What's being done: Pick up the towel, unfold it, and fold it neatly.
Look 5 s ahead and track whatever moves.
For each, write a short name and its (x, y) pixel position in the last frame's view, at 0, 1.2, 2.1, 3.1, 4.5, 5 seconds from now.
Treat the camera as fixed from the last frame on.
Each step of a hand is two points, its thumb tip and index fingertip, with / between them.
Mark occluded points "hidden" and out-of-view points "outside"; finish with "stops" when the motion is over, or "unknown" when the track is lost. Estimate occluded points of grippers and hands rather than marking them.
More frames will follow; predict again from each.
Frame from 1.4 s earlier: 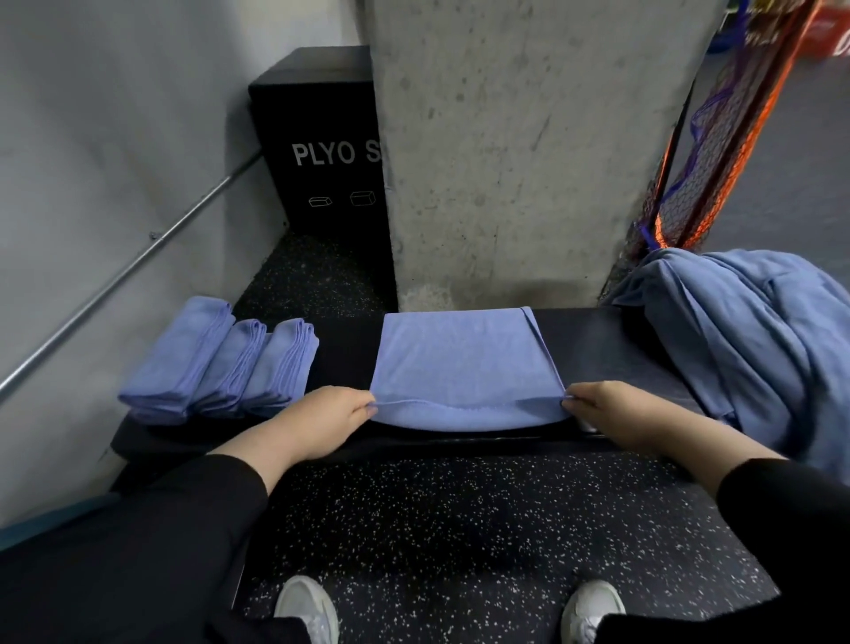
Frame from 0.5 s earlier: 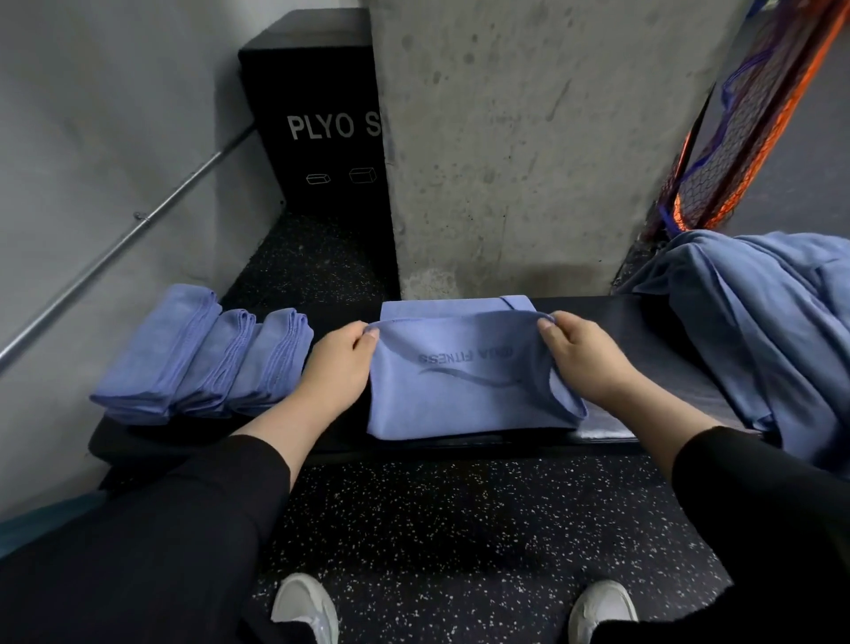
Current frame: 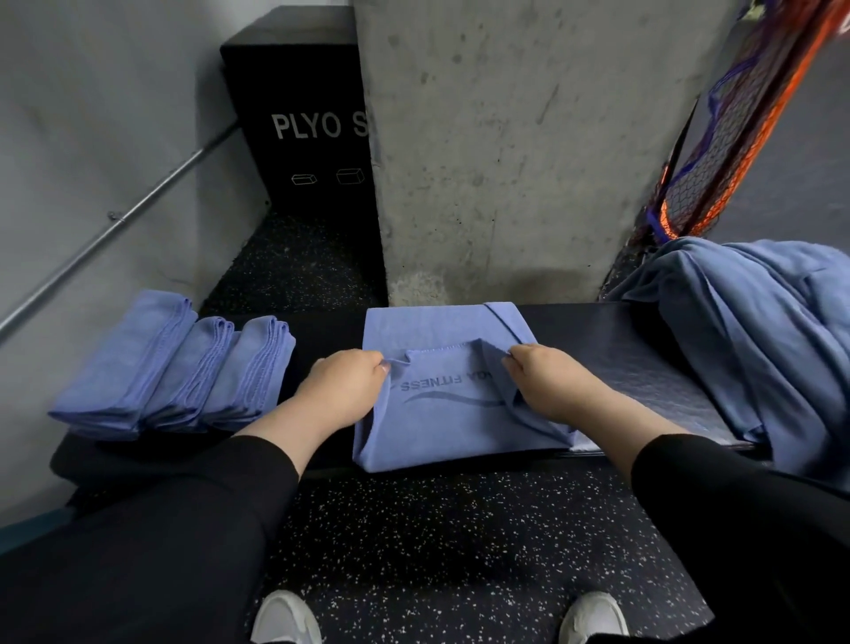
blue microfiber towel: (458, 392) (466, 403) (466, 408) (471, 408) stops
left hand: (381, 357)/(368, 386) (385, 360)/(398, 343) (382, 367)/(391, 371) (393, 356)/(392, 370) (374, 328)/(366, 344) (396, 332)/(394, 305)
right hand: (508, 356)/(522, 375) (523, 345)/(519, 342) (508, 346)/(506, 343) (519, 338)/(524, 350) (555, 313)/(563, 336) (539, 333)/(545, 315)

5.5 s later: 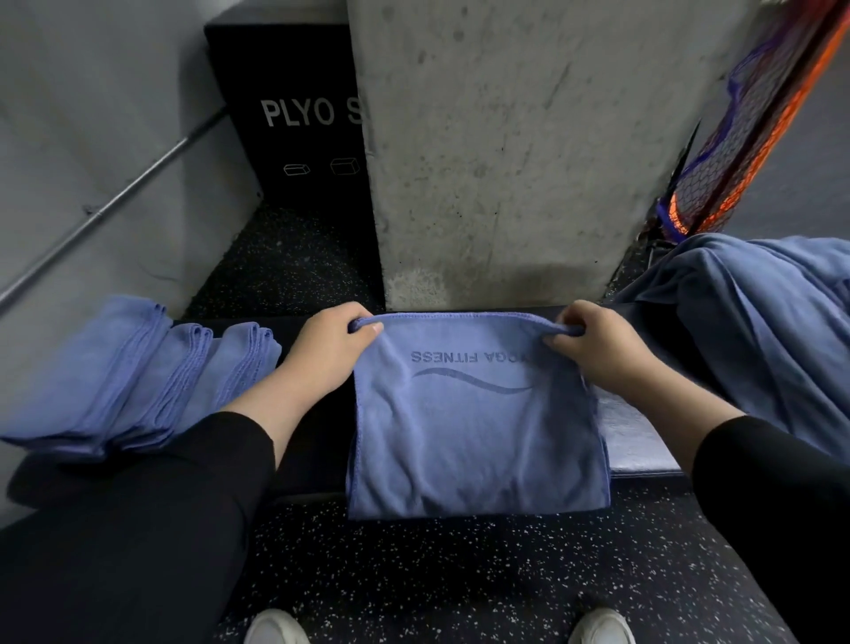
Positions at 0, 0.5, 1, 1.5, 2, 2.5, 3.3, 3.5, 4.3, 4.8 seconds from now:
blue microfiber towel: (478, 416) (474, 398) (509, 380) (483, 422) (454, 396) (456, 378) (461, 380) (462, 379) (473, 406) (466, 388)
left hand: (375, 324)/(372, 337) (288, 269)/(302, 284) (163, 192)/(180, 203) (279, 275)/(289, 289) (412, 406)/(408, 362) (407, 365)/(405, 329) (364, 455)/(374, 430) (348, 445)/(358, 436) (336, 377)/(353, 373) (368, 320)/(358, 291)
right hand: (550, 339)/(565, 336) (661, 261)/(660, 282) outside (683, 225)/(680, 228) (471, 386)/(483, 350) (470, 382)/(480, 339) (573, 465)/(558, 444) (585, 447)/(569, 442) (590, 363)/(580, 378) (544, 328)/(565, 311)

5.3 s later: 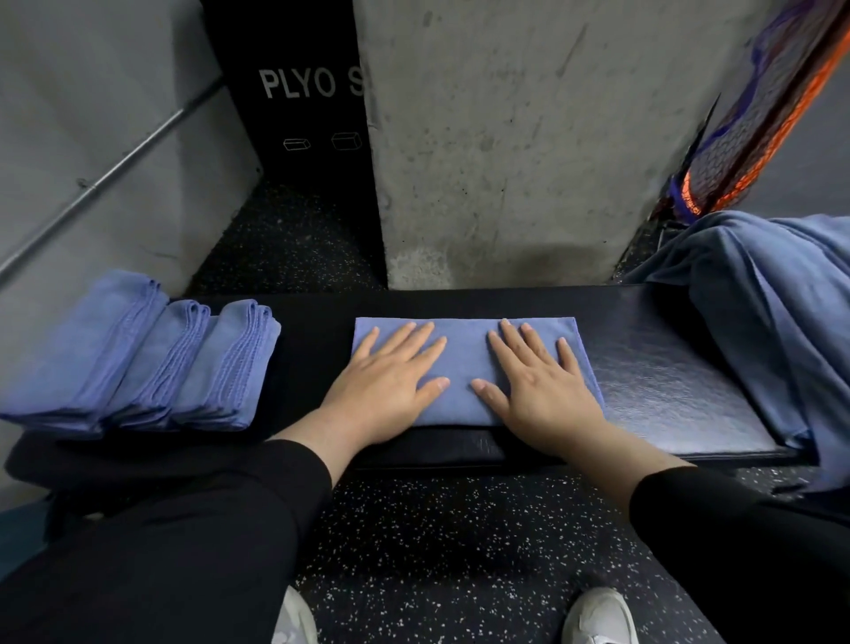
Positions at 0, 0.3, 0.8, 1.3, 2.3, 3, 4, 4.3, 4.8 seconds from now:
blue microfiber towel: (471, 370) (470, 370) (457, 354) (462, 368) (475, 406) (487, 384) (488, 387) (487, 387) (483, 375)
left hand: (443, 374)/(441, 329) (435, 361)/(434, 322) (404, 368)/(404, 344) (368, 419)/(382, 401) (417, 377)/(415, 393) (444, 358)/(440, 322) (458, 429)/(457, 381) (455, 416)/(440, 408) (448, 355)/(432, 349)
right hand: (479, 378)/(494, 328) (479, 378)/(492, 330) (470, 361)/(483, 370) (469, 489)/(462, 426) (520, 394)/(513, 402) (530, 353)/(557, 360) (516, 463)/(510, 407) (525, 425)/(531, 406) (521, 371)/(527, 346)

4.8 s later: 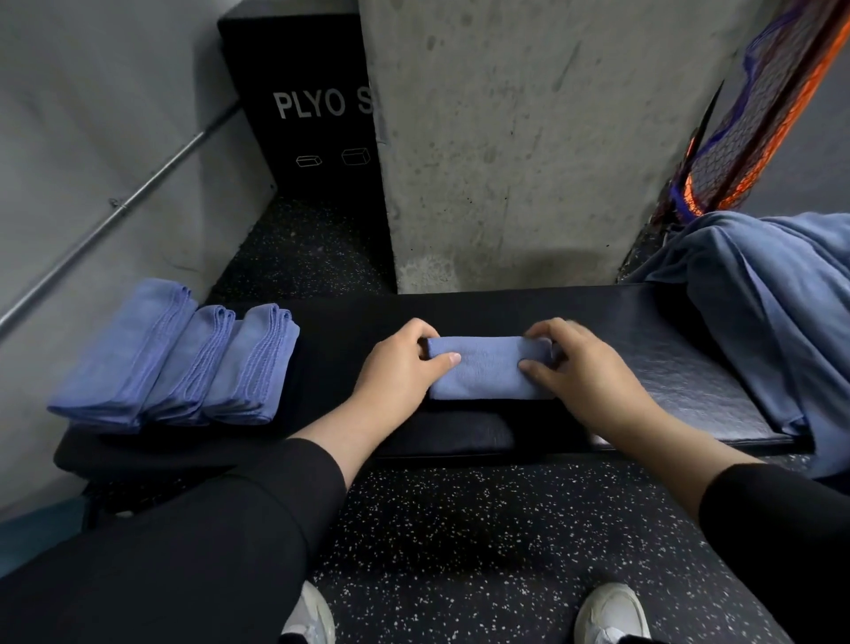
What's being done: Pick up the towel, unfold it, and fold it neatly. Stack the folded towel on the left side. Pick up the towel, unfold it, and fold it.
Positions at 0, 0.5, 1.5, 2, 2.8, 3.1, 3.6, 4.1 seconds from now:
blue microfiber towel: (489, 368) (490, 370) (453, 329) (365, 339) (234, 330) (234, 332) (211, 344) (211, 344)
left hand: (456, 350)/(441, 345) (478, 394)/(471, 336) (427, 343)/(417, 327) (307, 386)/(294, 340) (126, 392)/(140, 392) (129, 386)/(147, 390) (247, 294)/(268, 274) (529, 324)/(525, 315)
right hand: (524, 364)/(530, 341) (509, 397)/(505, 344) (502, 281)/(486, 297) (366, 315)/(365, 314) (205, 309)/(228, 295) (197, 309)/(198, 299) (355, 306)/(357, 278) (668, 351)/(673, 323)

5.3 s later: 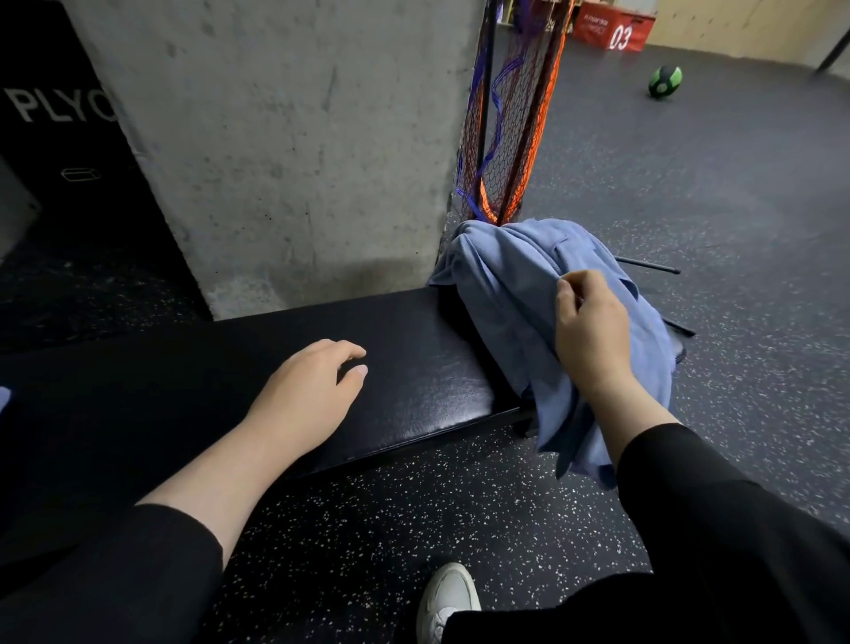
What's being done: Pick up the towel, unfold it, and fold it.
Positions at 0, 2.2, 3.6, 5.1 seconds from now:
blue microfiber towel: (564, 285) (182, 296) (224, 374) (144, 391)
left hand: (359, 361)/(363, 348) (105, 308)/(121, 336) (191, 468)/(190, 453) (22, 342)/outside
right hand: (567, 282)/(561, 286) (243, 189)/(248, 185) (249, 461)/(250, 424) (234, 360)/(246, 351)

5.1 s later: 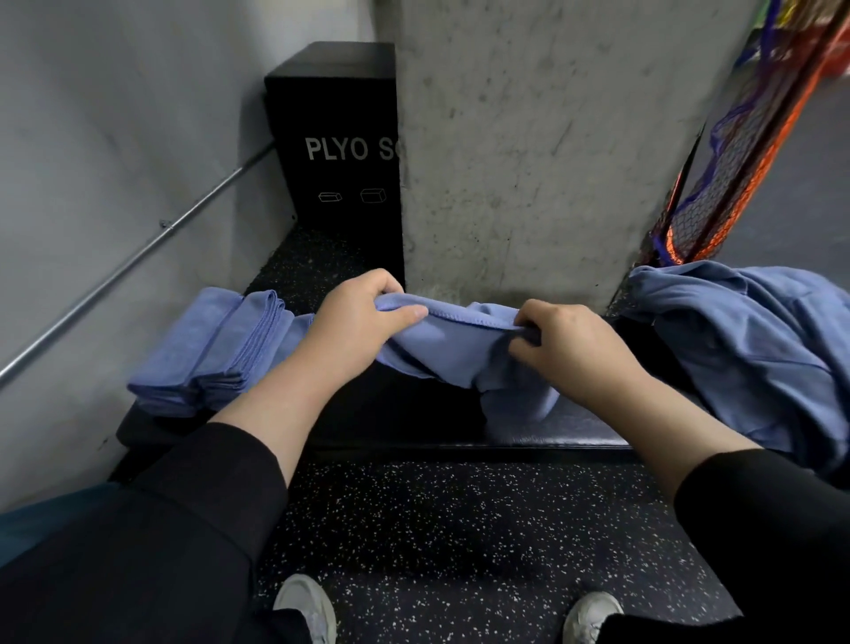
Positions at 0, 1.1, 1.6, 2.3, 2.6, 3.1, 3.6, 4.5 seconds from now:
blue microfiber towel: (465, 348) (477, 380) (478, 233) (476, 241) (482, 237) (474, 361) (470, 372) (462, 372)
left hand: (416, 302)/(399, 311) (354, 330)/(358, 352) (370, 142)/(396, 146) (368, 186)/(389, 184) (358, 177)/(384, 178) (390, 356)/(392, 372) (385, 383)/(380, 405) (394, 340)/(389, 361)
right hand: (519, 340)/(525, 335) (613, 330)/(612, 354) (598, 138)/(579, 150) (597, 183)/(579, 180) (618, 174)/(598, 195) (566, 380)/(575, 392) (560, 392)/(575, 408) (524, 340)/(539, 359)

